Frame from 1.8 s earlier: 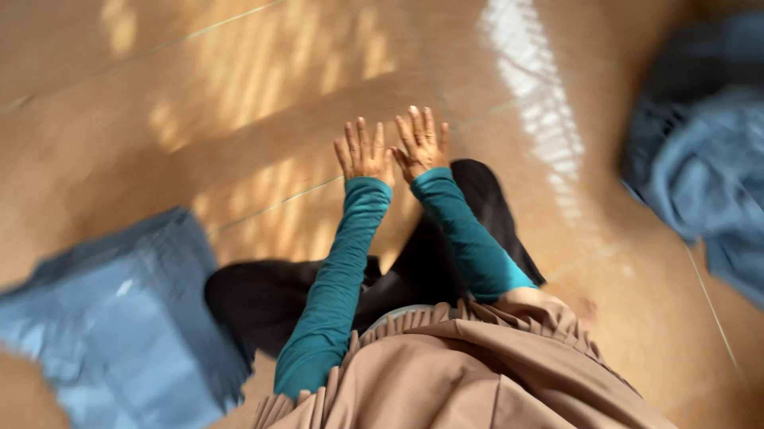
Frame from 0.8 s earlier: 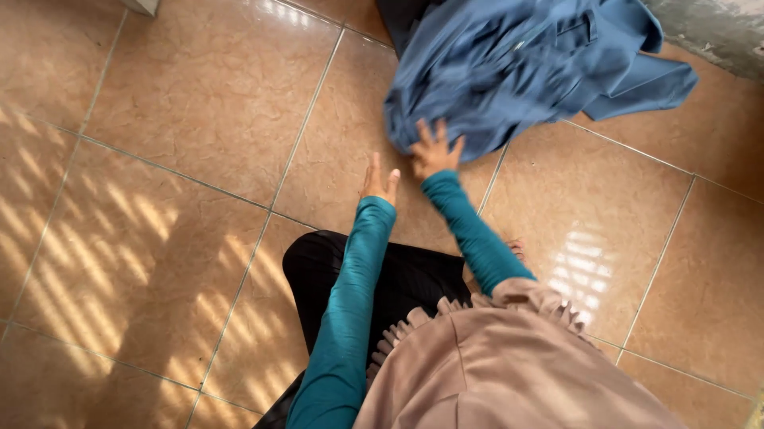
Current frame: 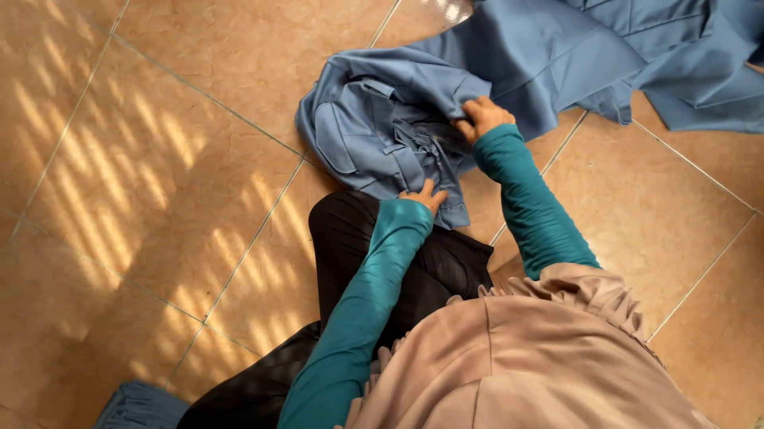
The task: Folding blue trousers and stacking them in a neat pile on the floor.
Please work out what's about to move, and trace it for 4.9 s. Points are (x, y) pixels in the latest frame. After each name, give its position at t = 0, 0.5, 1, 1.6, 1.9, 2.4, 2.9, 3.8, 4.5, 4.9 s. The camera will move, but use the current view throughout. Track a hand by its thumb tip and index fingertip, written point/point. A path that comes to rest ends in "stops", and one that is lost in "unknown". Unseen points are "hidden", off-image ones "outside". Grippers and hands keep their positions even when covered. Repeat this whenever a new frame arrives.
blue trousers: (442, 101) (379, 128) (356, 136) (323, 151) (316, 153) (224, 231) (206, 252) (218, 257) (162, 296) (193, 273)
left hand: (417, 222)/(444, 196) (209, 247)/(207, 244) (258, 256)/(247, 266) (212, 282)/(244, 258) (224, 265)/(233, 279) (148, 370)/(134, 418) (196, 338)/(164, 313) (257, 266)/(279, 273) (175, 292)/(186, 271) (173, 312)/(186, 291)
right hand: (458, 124)/(466, 114) (364, 24)/(356, 22) (271, 247)/(235, 221) (285, 266)/(249, 247) (289, 255)/(249, 249) (282, 265)/(258, 268) (268, 246)/(260, 245) (301, 154)/(298, 125) (249, 253)/(242, 272) (263, 169)/(278, 165)

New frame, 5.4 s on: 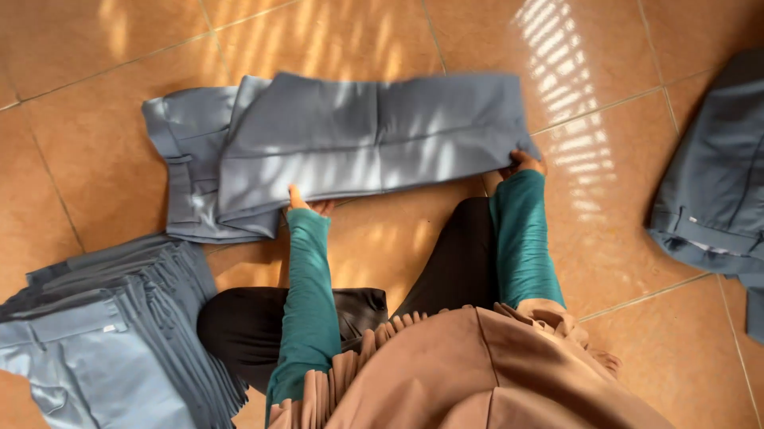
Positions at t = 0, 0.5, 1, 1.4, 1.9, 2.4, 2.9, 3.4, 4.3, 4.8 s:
blue trousers: (340, 143) (343, 152) (320, 153) (305, 157) (312, 157) (334, 161) (305, 162) (310, 161) (285, 199) (281, 176)
left hand: (290, 180)/(296, 195) (383, 192)/(379, 179) (398, 174)/(410, 173) (332, 182)/(328, 197) (351, 210)/(334, 175) (433, 241)/(407, 205) (355, 233)/(358, 242) (259, 225)/(241, 228) (253, 246)/(237, 237) (319, 164)/(322, 152)
right hand: (515, 150)/(542, 148) (526, 141)/(537, 140) (417, 133)/(432, 116) (420, 156)/(430, 132) (467, 145)/(469, 137) (408, 134)/(412, 107) (347, 216)/(339, 188) (361, 217)/(350, 191) (357, 237)/(332, 218) (349, 239)/(348, 235)

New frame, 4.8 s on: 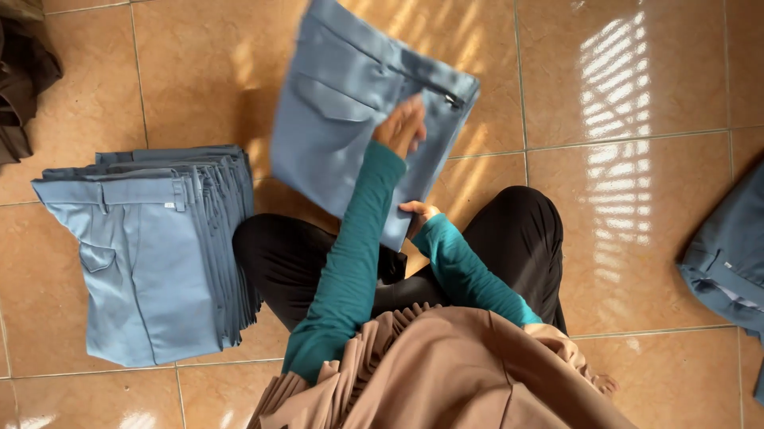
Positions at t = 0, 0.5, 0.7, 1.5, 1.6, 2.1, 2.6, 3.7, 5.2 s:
blue trousers: (364, 119) (391, 135) (394, 147) (351, 128) (285, 138) (117, 328) (120, 323) (302, 198) (302, 198)
left hand: (418, 112)/(419, 102) (377, 200)/(380, 196) (397, 207)/(372, 224) (291, 220)/(277, 198) (235, 254)/(206, 232) (206, 353)/(167, 369) (202, 352)/(164, 379) (221, 248)/(185, 239) (556, 172)/(561, 142)
right hand: (403, 202)/(398, 200) (419, 213)/(413, 209) (439, 179)/(438, 182) (423, 38)/(420, 13) (351, 23)/outside (220, 214)/(230, 176) (224, 231)/(234, 188) (219, 239)/(189, 216) (563, 173)/(593, 150)

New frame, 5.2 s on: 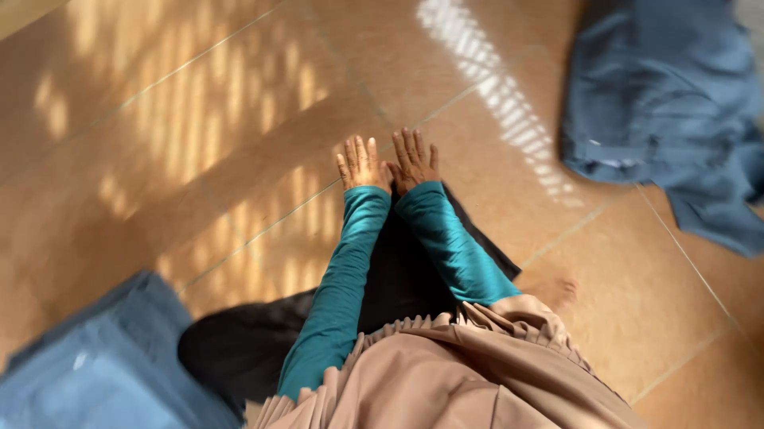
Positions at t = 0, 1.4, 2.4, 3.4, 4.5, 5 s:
blue trousers: (657, 101) (669, 123) (524, 90) (465, 94) (291, 122) (173, 104)
left hand: (386, 164)/(372, 139) (500, 203)/(531, 188) (361, 152)/(354, 169) (307, 134)/(311, 154) (199, 178)/(221, 189) (79, 223)/(87, 203)
right hand: (387, 163)/(394, 133) (560, 230)/(583, 215) (394, 149)/(389, 104) (335, 168)/(334, 137) (420, 141)/(417, 140) (391, 27)/(387, 5)

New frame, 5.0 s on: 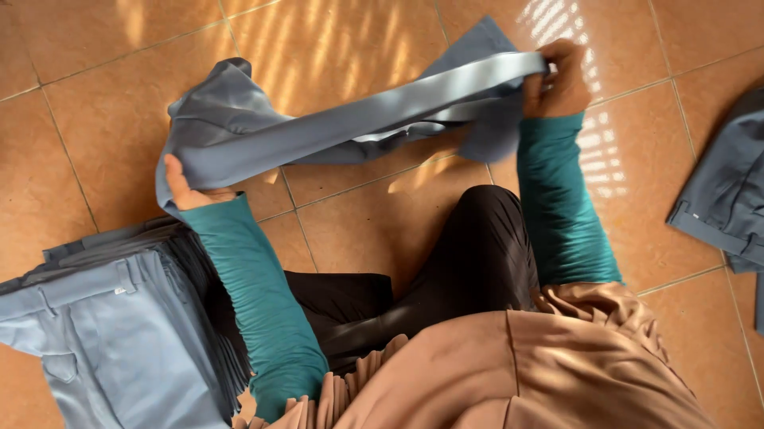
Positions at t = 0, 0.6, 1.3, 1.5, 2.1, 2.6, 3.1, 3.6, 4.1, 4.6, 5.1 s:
blue trousers: (346, 125) (339, 143) (322, 149) (322, 149) (330, 145) (336, 148) (331, 155) (337, 165) (328, 169) (325, 168) (347, 167)
left hand: (169, 162)/(178, 143) (273, 181)/(277, 194) (169, 175)/(165, 179) (195, 175)/(205, 186) (209, 176)/(196, 197) (256, 208)/(243, 221) (323, 190)/(321, 181) (297, 169)/(323, 162) (272, 176)/(282, 181) (296, 207)/(289, 212) (326, 189)/(308, 207)
right hand: (540, 73)/(549, 52) (456, 141)/(458, 96) (505, 66)/(523, 38) (443, 167)/(438, 153) (497, 99)/(497, 83) (509, 143)/(509, 115) (467, 99)/(487, 79) (481, 152)/(498, 158) (485, 160)/(511, 139) (484, 149)/(507, 141) (526, 133)/(542, 128)

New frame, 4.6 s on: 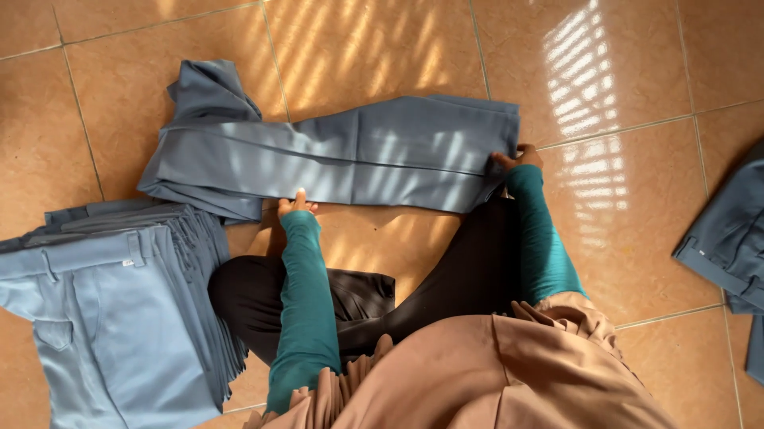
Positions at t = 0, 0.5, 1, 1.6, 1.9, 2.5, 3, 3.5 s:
blue trousers: (334, 155) (358, 156) (369, 154) (291, 118) (338, 138) (347, 136) (367, 130) (369, 126)
left hand: (300, 190)/(292, 195) (334, 176)/(312, 192) (242, 119)/(245, 121) (168, 139)/(153, 149) (292, 194)/(248, 195) (381, 206)/(338, 203) (377, 171)/(365, 160) (292, 183)/(266, 194)
right hand: (495, 155)/(517, 150) (540, 142)/(555, 140) (564, 155)/(568, 159) (510, 145)/(525, 146) (598, 139)/(602, 151) (434, 110)/(442, 81) (506, 164)/(518, 159) (510, 157)/(523, 155)

